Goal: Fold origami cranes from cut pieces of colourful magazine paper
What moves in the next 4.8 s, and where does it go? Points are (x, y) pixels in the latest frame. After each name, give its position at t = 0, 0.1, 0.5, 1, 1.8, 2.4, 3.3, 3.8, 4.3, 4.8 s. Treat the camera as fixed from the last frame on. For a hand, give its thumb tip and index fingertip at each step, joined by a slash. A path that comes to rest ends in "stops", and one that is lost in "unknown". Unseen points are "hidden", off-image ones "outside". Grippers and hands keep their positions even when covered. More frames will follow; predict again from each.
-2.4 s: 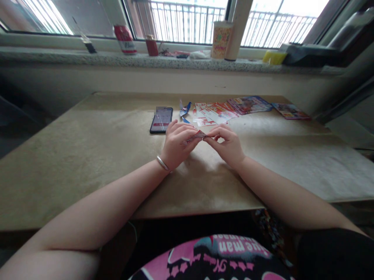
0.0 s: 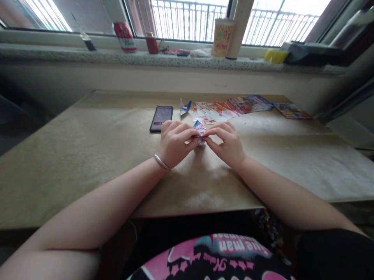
partly folded colourful magazine paper: (200, 134) (200, 134) (199, 132) (199, 128) (199, 127) (198, 126) (206, 124) (203, 134) (208, 138) (205, 140)
left hand: (199, 136)/(198, 137) (200, 136)/(199, 137) (201, 138)/(197, 140) (199, 138)/(197, 138) (200, 137)/(196, 138) (199, 136)/(195, 137) (198, 136)/(189, 114) (198, 141)/(199, 135) (202, 149)/(202, 150) (192, 141)/(196, 143)
right hand: (205, 137)/(203, 137) (205, 137)/(204, 137) (205, 137)/(205, 137) (206, 136)/(205, 137) (206, 136)/(206, 137) (206, 135)/(207, 136) (215, 130)/(215, 129) (208, 145)/(208, 143) (218, 127)/(218, 127) (214, 142)/(214, 142)

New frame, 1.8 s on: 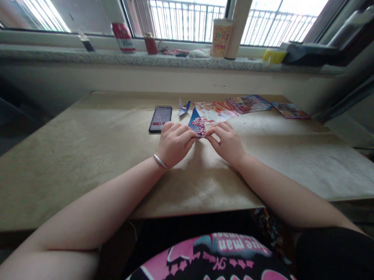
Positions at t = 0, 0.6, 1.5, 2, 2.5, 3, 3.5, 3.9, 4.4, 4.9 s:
partly folded colourful magazine paper: (198, 127) (198, 126) (205, 124) (203, 134) (208, 138) (204, 140) (203, 142) (200, 139) (202, 139) (203, 138)
left hand: (199, 138)/(196, 138) (198, 137)/(195, 137) (197, 136)/(188, 114) (197, 141)/(198, 135) (201, 149)/(202, 150) (191, 141)/(196, 144) (190, 142)/(194, 147) (185, 132)/(190, 132) (200, 154)/(204, 149) (200, 154)/(204, 150)
right hand: (205, 136)/(205, 137) (205, 135)/(206, 136) (214, 130)/(214, 129) (207, 145)/(207, 143) (217, 127)/(218, 127) (213, 142)/(213, 142) (214, 144)/(207, 143) (214, 147)/(204, 147) (207, 153)/(203, 147) (211, 145)/(206, 144)

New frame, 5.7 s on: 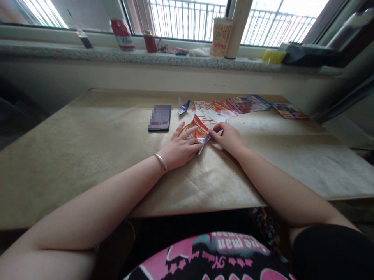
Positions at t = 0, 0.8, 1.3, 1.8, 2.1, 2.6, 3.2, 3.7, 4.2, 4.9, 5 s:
left hand: (197, 150)/(202, 150) (194, 141)/(198, 128) (196, 144)/(200, 133) (200, 149)/(203, 141) (201, 149)/(201, 139) (200, 148)/(200, 125) (202, 148)/(200, 121) (200, 141)/(195, 119) (200, 148)/(196, 117) (196, 138)/(197, 127) (196, 137)/(196, 128)
right hand: (209, 132)/(213, 133) (214, 130)/(217, 116) (208, 132)/(210, 129) (207, 133)/(210, 131) (208, 135)/(206, 130) (208, 133)/(207, 130) (205, 133)/(209, 134) (202, 137)/(200, 130) (201, 137)/(201, 130) (202, 136)/(201, 134) (202, 135)/(202, 133)

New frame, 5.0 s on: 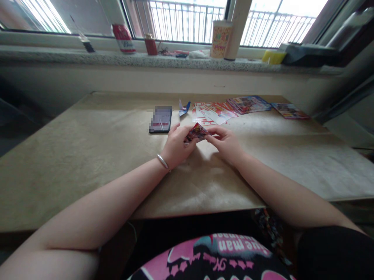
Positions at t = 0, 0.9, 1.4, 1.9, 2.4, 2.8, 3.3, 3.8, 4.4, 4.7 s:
left hand: (197, 138)/(197, 130) (196, 135)/(197, 136) (198, 136)/(197, 139) (199, 139)/(197, 141) (200, 140)/(197, 142) (200, 140)/(197, 142) (198, 139)/(196, 142) (198, 139)/(196, 142) (190, 137)/(194, 139) (189, 141)/(196, 143)
right hand: (203, 136)/(203, 135) (207, 135)/(206, 136) (207, 138)/(205, 138) (205, 140)/(203, 141) (204, 140)/(202, 141) (206, 139)/(205, 141) (208, 138)/(207, 140) (208, 138)/(207, 139) (213, 134)/(212, 134) (213, 134)/(217, 119)

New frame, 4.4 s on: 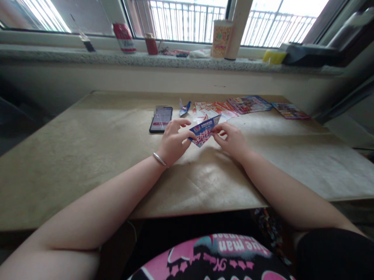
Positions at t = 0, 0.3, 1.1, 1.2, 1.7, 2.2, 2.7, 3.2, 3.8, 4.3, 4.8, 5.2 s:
partly folded colourful magazine paper: (203, 131) (204, 134) (206, 138) (206, 138) (204, 137) (206, 136) (206, 139) (203, 138) (202, 136) (204, 135) (204, 139) (204, 139)
left hand: (191, 137)/(194, 139) (190, 140)/(196, 143) (196, 141)/(199, 130) (195, 141)/(201, 137) (195, 142)/(192, 142) (196, 145)/(201, 141) (199, 150)/(204, 148) (200, 150)/(205, 149) (201, 150)/(203, 152) (201, 150)/(207, 149) (198, 150)/(205, 129) (199, 150)/(205, 129)
right hand: (213, 134)/(213, 133) (213, 133)/(217, 119) (220, 136)/(219, 137) (219, 137)/(218, 138) (219, 138)/(216, 140) (220, 136)/(216, 137) (213, 142)/(211, 142) (208, 137)/(207, 136) (208, 133)/(211, 131) (213, 126)/(217, 133) (209, 134)/(216, 135) (208, 139)/(209, 137)

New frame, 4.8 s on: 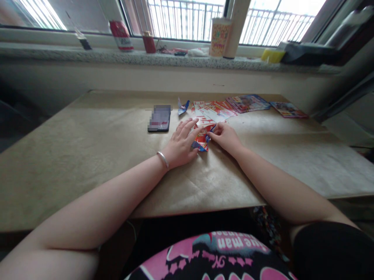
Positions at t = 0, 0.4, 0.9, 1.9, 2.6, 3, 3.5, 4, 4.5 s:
partly folded colourful magazine paper: (203, 138) (203, 138) (200, 138) (200, 141) (196, 135) stops
left hand: (196, 149)/(203, 128) (197, 149)/(203, 128) (201, 154)/(201, 121) (200, 148)/(202, 128) (200, 143)/(195, 132) (199, 141)/(196, 133) (199, 141)/(198, 138) (200, 137)/(196, 133) (198, 136)/(195, 137)
right hand: (207, 133)/(214, 134) (207, 138)/(208, 136) (207, 136)/(207, 130) (205, 137)/(205, 139) (202, 137)/(197, 133) (202, 137)/(197, 132) (201, 138)/(196, 138) (202, 136)/(199, 136) (202, 137)/(200, 136)

